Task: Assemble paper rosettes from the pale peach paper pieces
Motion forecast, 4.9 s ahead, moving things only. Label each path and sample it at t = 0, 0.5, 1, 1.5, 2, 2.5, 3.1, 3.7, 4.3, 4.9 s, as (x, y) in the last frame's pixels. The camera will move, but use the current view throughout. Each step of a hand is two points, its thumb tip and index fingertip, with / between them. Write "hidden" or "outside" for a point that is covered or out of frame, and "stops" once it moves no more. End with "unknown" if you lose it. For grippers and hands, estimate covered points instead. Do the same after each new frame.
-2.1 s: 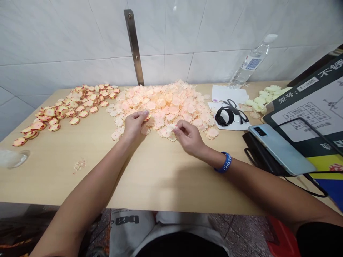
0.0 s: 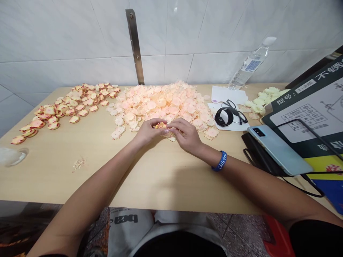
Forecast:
red-edged stack of peach paper petals: (161, 126) (165, 129) (166, 133) (167, 134) (165, 130) (160, 125) (165, 131) (167, 136) stops
left hand: (171, 131)/(167, 125) (169, 121)/(169, 127) (172, 129)/(170, 128) (173, 129)/(172, 130) (170, 133)/(171, 133) (161, 122)/(163, 121) (168, 129)/(169, 131) (172, 131)/(170, 137) (171, 132)/(169, 137) (169, 132)/(169, 137)
right hand: (171, 129)/(166, 129) (173, 128)/(169, 130) (170, 132)/(168, 133) (172, 130)/(167, 134) (173, 132)/(164, 129) (181, 123)/(172, 118) (169, 132)/(166, 133) (170, 132)/(166, 135) (167, 135)/(163, 133) (168, 135)/(165, 138)

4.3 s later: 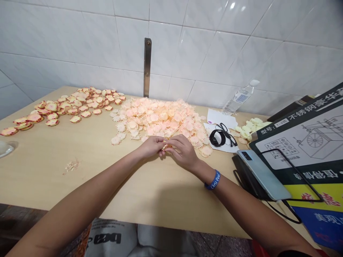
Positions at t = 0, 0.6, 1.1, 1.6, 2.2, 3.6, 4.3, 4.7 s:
red-edged stack of peach paper petals: (166, 147) (166, 147) (167, 143) (172, 145) (167, 145) (163, 142) (163, 137) (165, 139)
left hand: (170, 145)/(168, 150) (169, 145)/(168, 150) (173, 144)/(172, 141) (174, 144)/(169, 150) (172, 145)/(163, 147) (169, 135)/(159, 143) (167, 132)/(170, 138) (168, 139)/(171, 141)
right hand: (167, 147)/(164, 145) (168, 148)/(165, 150) (171, 145)/(167, 148) (174, 140)/(170, 141) (169, 146)/(168, 142) (172, 145)/(169, 149) (171, 140)/(169, 135) (173, 139)/(168, 138)

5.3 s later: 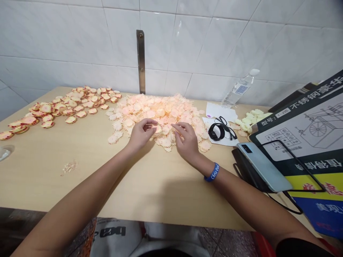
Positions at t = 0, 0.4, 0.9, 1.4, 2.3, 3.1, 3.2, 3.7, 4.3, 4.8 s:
red-edged stack of peach paper petals: (148, 128) (158, 134) (164, 140) (164, 141) (163, 139) (162, 141) (163, 143) (165, 142) (163, 139) (164, 138)
pale peach paper petal: hidden hidden hidden hidden hidden hidden hidden (180, 122) (163, 135) (164, 133)
left hand: (156, 129)/(156, 124) (162, 134)/(163, 127) (168, 139)/(165, 143) (169, 137)/(162, 143) (168, 135)/(163, 141) (168, 132)/(159, 145) (169, 134)/(161, 145) (169, 138)/(164, 146) (164, 133)/(159, 143) (168, 139)/(160, 143)
right hand: (176, 133)/(169, 128) (168, 136)/(168, 137) (170, 136)/(169, 138) (168, 137)/(168, 139) (175, 131)/(171, 130) (164, 140)/(164, 136) (165, 139)/(164, 137) (180, 125)/(178, 127) (169, 136)/(165, 137) (169, 134)/(168, 137)

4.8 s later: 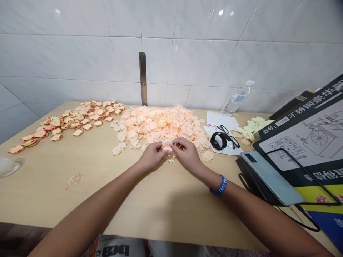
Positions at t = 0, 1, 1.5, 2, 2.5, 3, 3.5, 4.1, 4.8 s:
pale peach paper petal: hidden hidden (182, 135) (166, 144) (167, 146) hidden hidden hidden hidden
left hand: (171, 150)/(163, 154) (168, 142)/(158, 154) (174, 153)/(168, 159) (168, 144)/(161, 153) (172, 149)/(162, 155) (170, 148)/(168, 150) (169, 143)/(161, 154) (171, 149)/(168, 151) (173, 150)/(165, 156)
right hand: (171, 145)/(170, 148) (167, 149)/(166, 146) (183, 132)/(182, 137) (168, 147)/(167, 145) (171, 143)/(171, 147) (183, 133)/(178, 130) (166, 148)/(165, 149) (176, 138)/(171, 133) (171, 142)/(171, 145)

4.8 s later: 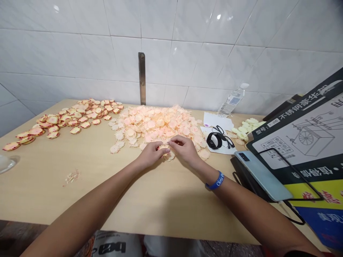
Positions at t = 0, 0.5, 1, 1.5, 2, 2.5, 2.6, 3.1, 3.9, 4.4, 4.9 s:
left hand: (170, 149)/(162, 154) (167, 143)/(162, 153) (170, 148)/(163, 154) (169, 144)/(165, 153) (165, 141)/(158, 151) (166, 143)/(163, 151) (164, 142)/(163, 150) (162, 142)/(163, 144) (162, 145)/(168, 144) (171, 146)/(171, 147) (167, 146)/(167, 146)
right hand: (169, 141)/(169, 143) (171, 138)/(167, 138) (168, 141)/(170, 144) (173, 135)/(168, 133) (161, 148)/(163, 146) (170, 139)/(170, 144) (170, 139)/(170, 144) (165, 144)/(165, 145) (166, 143)/(169, 147) stops

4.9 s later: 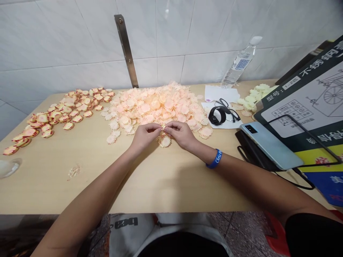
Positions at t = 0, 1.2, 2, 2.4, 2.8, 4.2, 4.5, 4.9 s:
left hand: (163, 130)/(164, 130) (156, 125)/(157, 128) (158, 129)/(158, 127) (159, 130)/(163, 129) (160, 128)/(161, 132) (159, 125)/(156, 128) (139, 113)/(138, 120) (141, 115)/(142, 121)
right hand: (163, 129)/(165, 131) (165, 126)/(168, 129) (164, 127)/(166, 131) (164, 127)/(165, 130) (164, 126)/(164, 130) (163, 126)/(168, 132) (170, 124)/(168, 129) (172, 121)/(165, 119)

